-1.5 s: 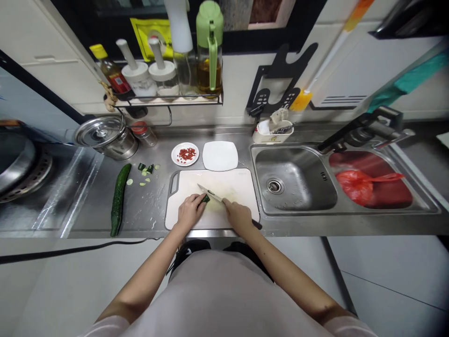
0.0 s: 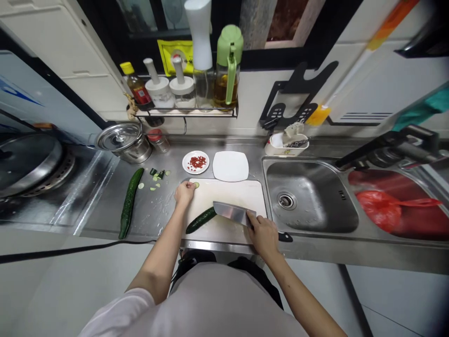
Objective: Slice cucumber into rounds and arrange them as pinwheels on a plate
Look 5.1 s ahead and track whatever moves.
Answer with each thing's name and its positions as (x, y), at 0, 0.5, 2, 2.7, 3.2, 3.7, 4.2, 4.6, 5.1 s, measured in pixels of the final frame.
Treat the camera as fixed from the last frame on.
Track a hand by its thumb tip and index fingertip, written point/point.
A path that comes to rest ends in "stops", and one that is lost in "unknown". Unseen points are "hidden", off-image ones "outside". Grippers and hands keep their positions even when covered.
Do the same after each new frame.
kitchen cleaver with black handle: (239, 215) (239, 214) (221, 211) (220, 211) (220, 212) (220, 212) (220, 212) (219, 211) (217, 209)
short cut cucumber: (201, 220) (201, 220) (210, 212) (210, 211) (211, 212) stops
left hand: (195, 184)/(193, 186) (192, 183)/(191, 183) (208, 212)/(213, 206) stops
right hand: (251, 225)/(248, 212) (251, 224)/(248, 212) (228, 222)/(227, 221) (228, 223)/(227, 222) (228, 224)/(227, 222) (227, 224)/(225, 221) (227, 223)/(225, 221) (226, 223)/(225, 221) (224, 219)/(222, 219)

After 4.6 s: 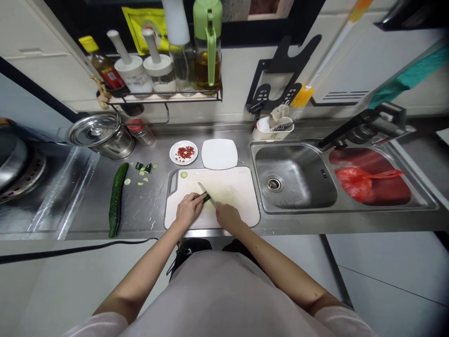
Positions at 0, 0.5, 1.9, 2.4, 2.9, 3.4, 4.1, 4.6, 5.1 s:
kitchen cleaver with black handle: (211, 199) (209, 197) (233, 194) (232, 194) (229, 193) stops
short cut cucumber: (201, 202) (202, 203) (196, 221) (196, 221) (196, 221) (196, 221) (189, 210) (184, 202) (188, 198)
left hand: (202, 201)/(206, 195) (201, 201)/(206, 195) (212, 193)/(211, 190) (191, 178)/(191, 175) (185, 174)/(186, 173) (189, 181)/(191, 180) (203, 205)/(204, 198) stops
right hand: (219, 209)/(218, 208) (216, 206)/(215, 206) (241, 205)/(238, 199) (240, 204)/(238, 200) (238, 202)/(235, 198) stops

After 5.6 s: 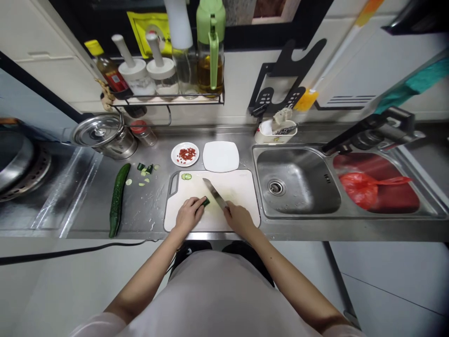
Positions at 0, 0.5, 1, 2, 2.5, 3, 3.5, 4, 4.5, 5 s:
kitchen cleaver with black handle: (219, 199) (214, 202) (214, 203) (216, 210) (217, 211) (214, 208) (216, 210) (222, 200) (225, 199) (228, 203)
short cut cucumber: (201, 204) (203, 205) (203, 205) (204, 207) (203, 207) (203, 207) (203, 207) (199, 210) (194, 212) (194, 212)
left hand: (202, 206)/(205, 198) (203, 207)/(207, 199) (203, 207)/(208, 200) (203, 207)/(208, 200) (203, 207)/(208, 199) (203, 207)/(208, 199) (203, 206)/(208, 200) (204, 210)/(205, 198) (189, 198)/(189, 194) (208, 194)/(211, 191)
right hand: (226, 208)/(226, 208) (221, 211)/(221, 210) (220, 212)/(220, 209) (225, 219)/(223, 219) (225, 221)/(222, 220) (223, 218)/(221, 218) (223, 218)/(222, 218) (228, 209)/(228, 208) (233, 208)/(232, 198) (234, 211)/(230, 199)

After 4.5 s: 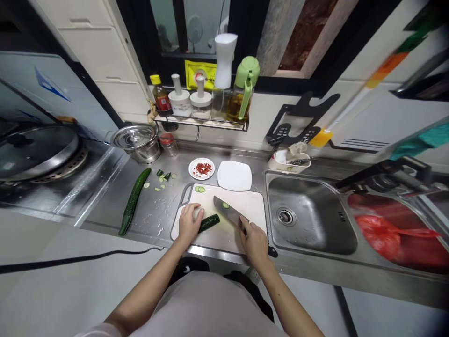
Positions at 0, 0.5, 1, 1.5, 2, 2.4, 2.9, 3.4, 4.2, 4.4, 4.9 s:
kitchen cleaver with black handle: (235, 218) (237, 223) (241, 222) (240, 221) (241, 222) (240, 221) (242, 212) (228, 221) (224, 223) (224, 223) (226, 231)
short cut cucumber: (204, 225) (204, 225) (204, 225) (204, 225) (204, 225) (204, 225) (204, 225) (212, 222) stops
round cucumber slice: (225, 205) (222, 210) (203, 191) stops
left hand: (202, 210)/(201, 206) (220, 210)/(222, 207) (201, 192)/(201, 191) (201, 189)/(201, 186) (203, 189)/(201, 187) (200, 188)/(198, 186) (203, 211)/(203, 208) (213, 221)/(216, 217) stops
right hand: (242, 228)/(241, 218) (243, 232)/(240, 219) (250, 234)/(248, 221) (249, 232)/(247, 221) (250, 233)/(248, 221) (249, 231)/(247, 222) (245, 223)/(244, 223) (233, 231)/(232, 232) (230, 234)/(229, 234) (230, 234)/(228, 234) (234, 243)/(232, 243)

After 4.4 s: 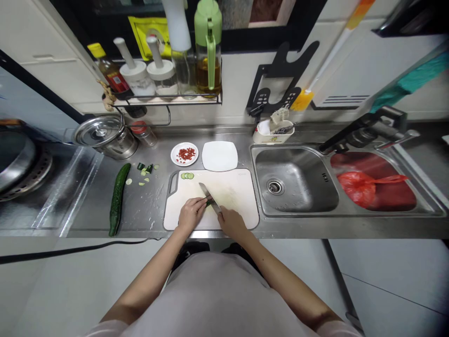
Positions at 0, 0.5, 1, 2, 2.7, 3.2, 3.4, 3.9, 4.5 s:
kitchen cleaver with black handle: (214, 204) (217, 211) (216, 209) (212, 205) (220, 203) (221, 204) (221, 206) (226, 203) (230, 201)
short cut cucumber: (205, 203) (205, 204) (205, 204) (204, 204) (202, 204) (196, 210) stops
round cucumber slice: hidden hidden hidden hidden hidden (210, 196) (207, 197) (199, 185) (196, 175)
left hand: (205, 204)/(208, 201) (205, 204)/(208, 200) (205, 204)/(208, 200) (205, 204)/(208, 200) (205, 204)/(207, 198) (201, 196)/(200, 190) (208, 198)/(207, 194) (198, 184)/(197, 185) (192, 174)/(192, 176)
right hand: (220, 213)/(220, 213) (226, 221)/(224, 221) (223, 218)/(222, 218) (219, 215)/(218, 214) (228, 211)/(228, 210) (230, 211)/(226, 200) (229, 212)/(224, 200) (238, 212)/(233, 201) (240, 208)/(237, 200)

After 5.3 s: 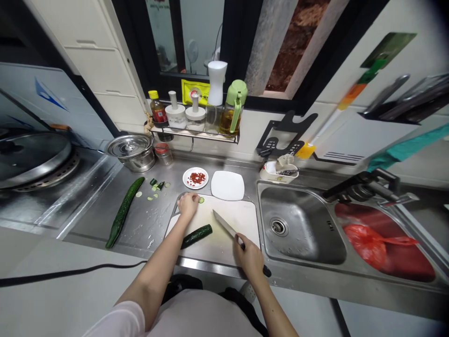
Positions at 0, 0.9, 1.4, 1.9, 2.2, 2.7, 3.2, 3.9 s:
kitchen cleaver with black handle: (231, 231) (226, 229) (214, 232) (214, 231) (216, 236) (215, 235) (214, 233) (213, 231)
left hand: (198, 196)/(197, 198) (205, 235)/(207, 228) (201, 228)/(207, 223) stops
right hand: (239, 238)/(237, 235) (230, 240)/(228, 243) (219, 242)/(219, 244) (219, 243)/(218, 244) (222, 250)/(220, 249) (221, 249)/(220, 247) (220, 247)/(218, 247) (218, 245)/(217, 246)

